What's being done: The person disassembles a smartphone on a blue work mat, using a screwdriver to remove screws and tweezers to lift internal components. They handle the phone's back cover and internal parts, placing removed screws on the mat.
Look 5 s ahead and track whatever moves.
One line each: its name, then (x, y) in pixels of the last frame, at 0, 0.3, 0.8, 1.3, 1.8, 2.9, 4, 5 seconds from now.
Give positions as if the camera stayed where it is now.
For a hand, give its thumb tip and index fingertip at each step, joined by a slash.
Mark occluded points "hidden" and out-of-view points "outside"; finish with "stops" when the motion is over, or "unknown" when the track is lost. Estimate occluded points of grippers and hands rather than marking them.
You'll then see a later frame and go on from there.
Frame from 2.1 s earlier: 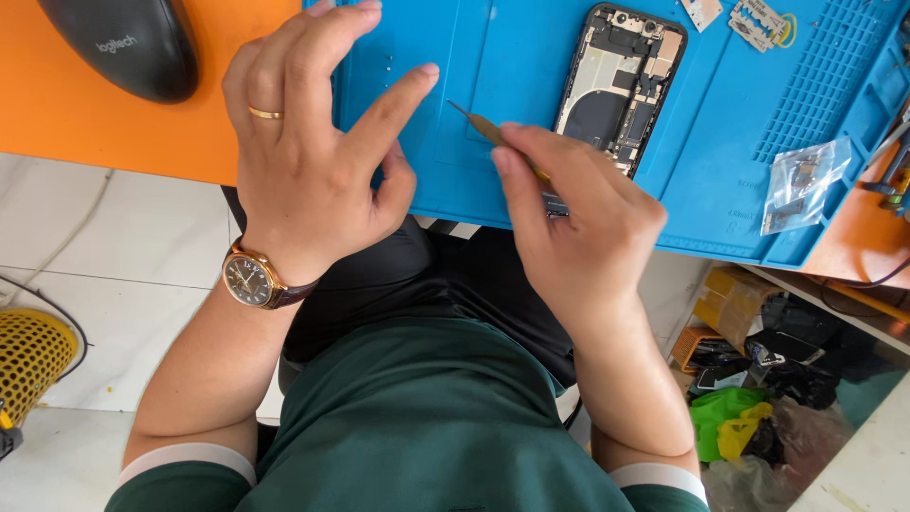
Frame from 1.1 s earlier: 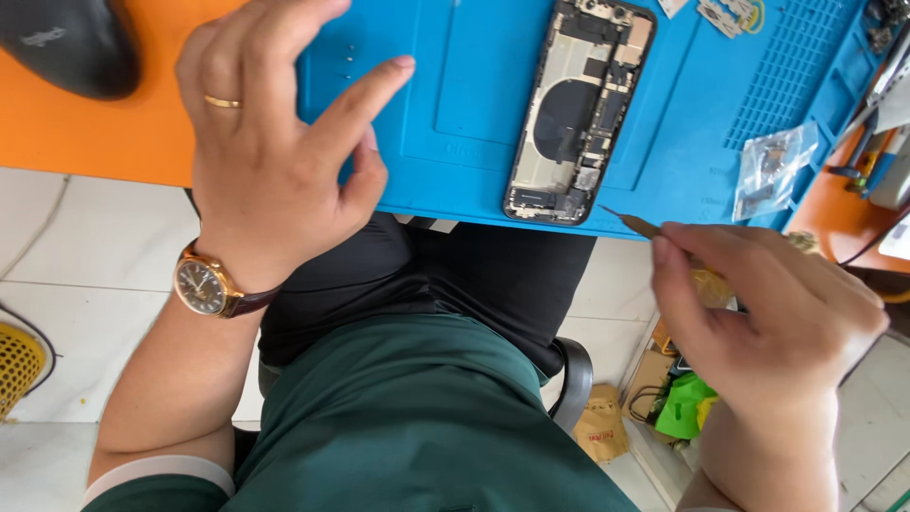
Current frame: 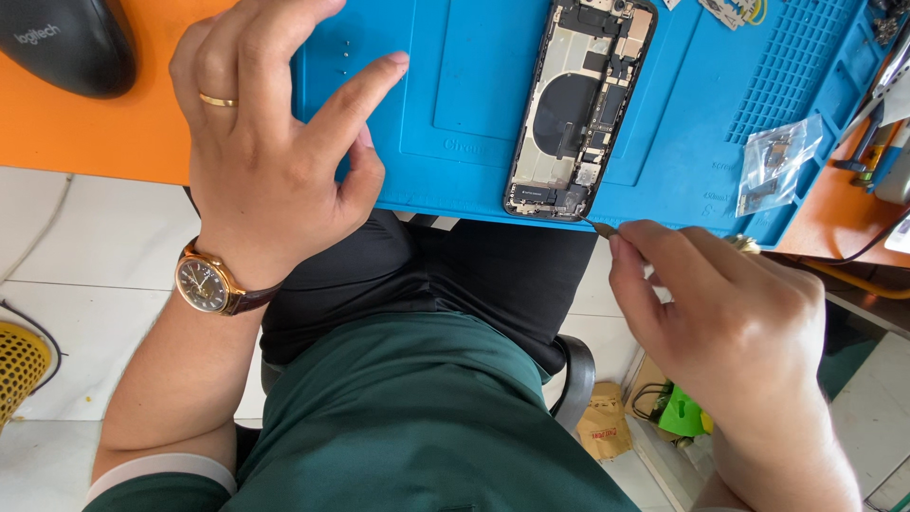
yellow precision screwdriver: (640, 250) (651, 242) (641, 243) (490, 159) (463, 147) (757, 233) (725, 214) (698, 222)
thin silver metal bracket: (540, 208) (540, 208) (540, 208) (540, 208) (540, 208) (540, 208) (534, 212) (380, 142)
left hand: (340, 121)/(394, 58) (338, 120)/(392, 58) (337, 120)/(391, 58) (333, 118)/(386, 64) (351, 127)/(400, 89) (466, 193)/(479, 161) (557, 209)/(543, 219) (354, 119)/(339, 106)
right hand: (617, 245)/(631, 250) (621, 265)/(600, 217) (628, 261)/(620, 257) (494, 171)/(493, 161) (455, 156)/(456, 147) (736, 226)/(725, 221) (704, 203)/(677, 200) (686, 209)/(667, 190)

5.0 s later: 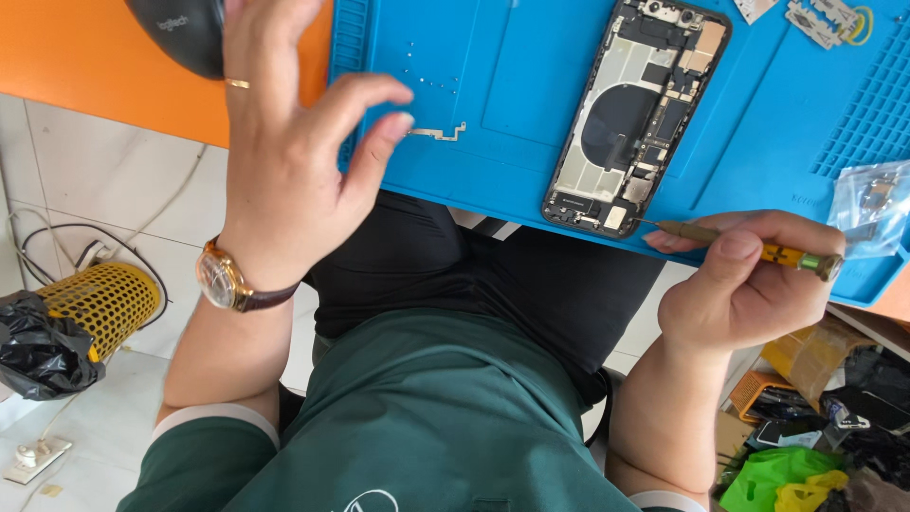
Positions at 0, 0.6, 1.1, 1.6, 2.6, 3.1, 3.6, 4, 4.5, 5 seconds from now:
yellow precision screwdriver: (754, 247) (750, 264) outside outside outside hidden hidden hidden hidden hidden
metal tweezers: hidden hidden hidden hidden outside (705, 334) (671, 296) (669, 299) (647, 305) (636, 307)
left hand: (405, 108)/(397, 97) (587, 228)/(577, 203) (592, 241)/(609, 202) (589, 239)/(608, 201) (589, 240)/(604, 191) (589, 216)/(592, 183) (591, 195)/(594, 185) stops
right hand: (741, 233)/(730, 214) (739, 254)/(721, 239) outside outside outside (665, 296)/(687, 286) (629, 270)/(645, 266) (625, 267)/(640, 266) (619, 268)/(628, 275) (611, 272)/(625, 277)

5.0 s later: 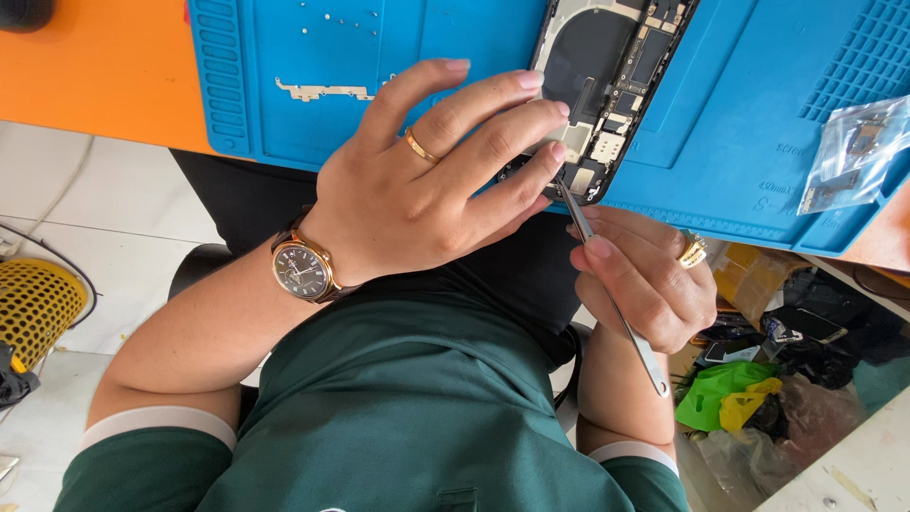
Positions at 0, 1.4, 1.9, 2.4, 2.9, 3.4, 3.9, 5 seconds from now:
metal tweezers: (614, 289) (615, 288) (614, 289) (613, 291) (628, 288) (631, 289) stops
left hand: (560, 161)/(559, 150) (561, 160)/(553, 154) (559, 160)/(553, 154) (557, 164)/(555, 156) (555, 173)/(554, 160) (557, 188)/(553, 152) (556, 201)/(563, 140) (556, 192)/(551, 157)
right hand: (584, 248)/(601, 255) (583, 255)/(602, 257) (586, 257)/(602, 258) (586, 258)/(601, 259) (600, 266)/(611, 262) (598, 263)/(613, 259) (600, 266)/(614, 256) (606, 261)/(613, 258)

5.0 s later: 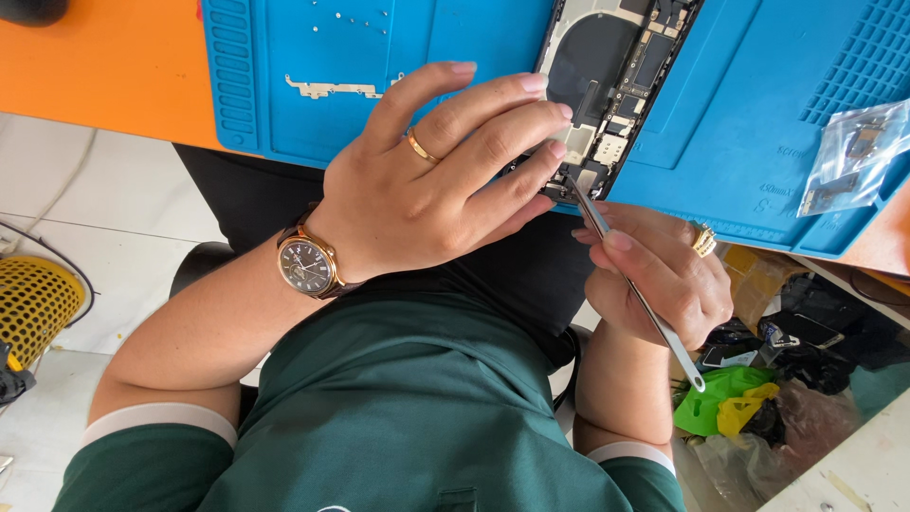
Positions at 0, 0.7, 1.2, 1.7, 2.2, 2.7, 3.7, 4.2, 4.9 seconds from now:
metal tweezers: (637, 284) (643, 283) (644, 279) (638, 280) (641, 286) (611, 290) (620, 167) outside outside
small black phone component: hidden hidden hidden (564, 174) (574, 165) (547, 160) outside outside outside
left hand: (559, 187)/(554, 153) (564, 169)/(567, 159) (564, 177)/(573, 160) (563, 193)/(553, 153) (562, 188)/(547, 159) (460, 321)/(457, 237) outside outside (332, 87)/(323, 19)
right hand: (608, 257)/(615, 254) (607, 263)/(627, 255) (608, 258)/(623, 248) (606, 256)/(620, 248) (612, 251)/(625, 252) (582, 274)/(597, 261) (541, 84)/(565, 66) outside outside

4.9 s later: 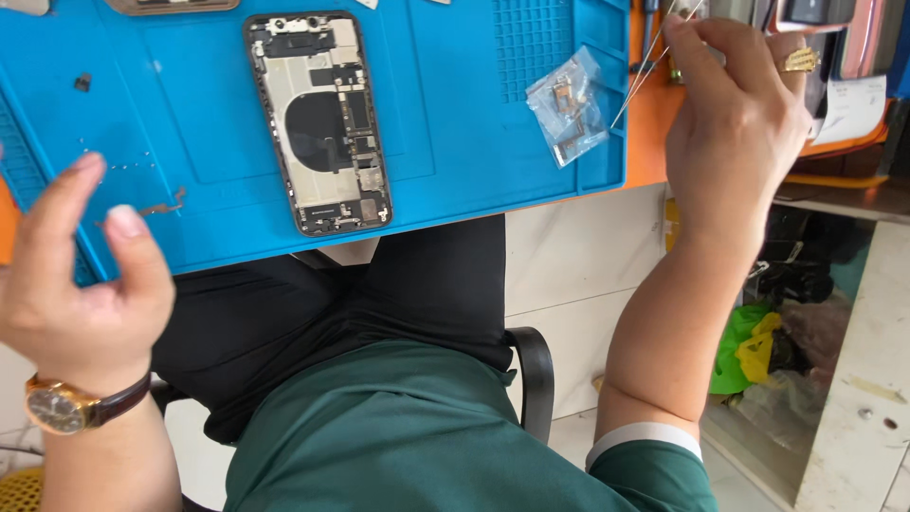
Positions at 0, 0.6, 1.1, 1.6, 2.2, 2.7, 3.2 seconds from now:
yellow precision screwdriver: (653, 58) (674, 59) (548, 207) (376, 226) (340, 232) (344, 203) (317, 221)
metal tweezers: (658, 50) (604, 82) stops
left hand: (117, 215)/(94, 173) (252, 270)/(250, 207) (232, 242)/(245, 206) (241, 186)/(251, 180) (234, 191)/(243, 181) (255, 194)/(257, 189) (255, 208)/(253, 194)
right hand: (715, 54)/(670, 30) (684, 103)/(690, 107) (576, 209)/(589, 206) (381, 227)/(411, 211) (330, 235)/(368, 214) (336, 223)/(345, 229) (331, 244)/(340, 220)

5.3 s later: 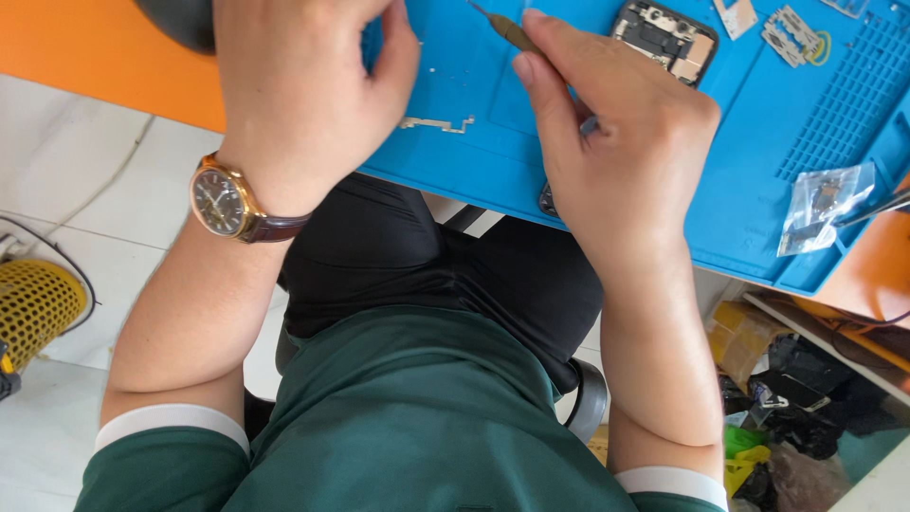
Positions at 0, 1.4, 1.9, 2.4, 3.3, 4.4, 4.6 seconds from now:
yellow precision screwdriver: (547, 64) (810, 283) (679, 268) (675, 253) (683, 210) (736, 255) (731, 253)
right hand: (534, 67)/(539, 30) (821, 288)/(799, 275) (666, 272)/(673, 255) (639, 236)/(654, 236) (620, 242)/(632, 205) (713, 234)/(707, 254) (706, 229)/(704, 249)

